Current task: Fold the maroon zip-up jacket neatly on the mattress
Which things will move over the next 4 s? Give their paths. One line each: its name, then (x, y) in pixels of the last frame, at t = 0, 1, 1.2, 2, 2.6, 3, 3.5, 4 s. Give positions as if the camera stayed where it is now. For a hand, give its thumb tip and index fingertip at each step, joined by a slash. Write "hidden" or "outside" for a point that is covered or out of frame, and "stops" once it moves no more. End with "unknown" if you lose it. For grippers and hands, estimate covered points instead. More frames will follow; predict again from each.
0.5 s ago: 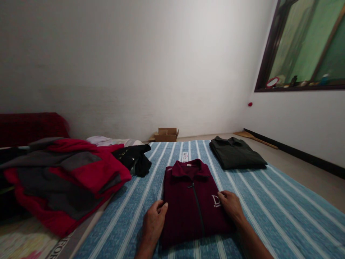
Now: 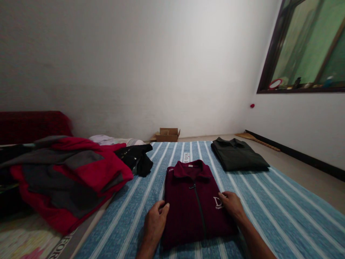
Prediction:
maroon zip-up jacket: (196, 204) (196, 203) (194, 202) (193, 195) (205, 187) (270, 197) (293, 202) (294, 204)
left hand: (167, 204)/(167, 203) (169, 197)/(165, 196) unknown
right hand: (219, 193)/(219, 201) (215, 189)/(217, 195) (212, 185)/(212, 190) (209, 182)/(208, 180) (221, 173)/(218, 166) (279, 177)/(268, 168) unknown

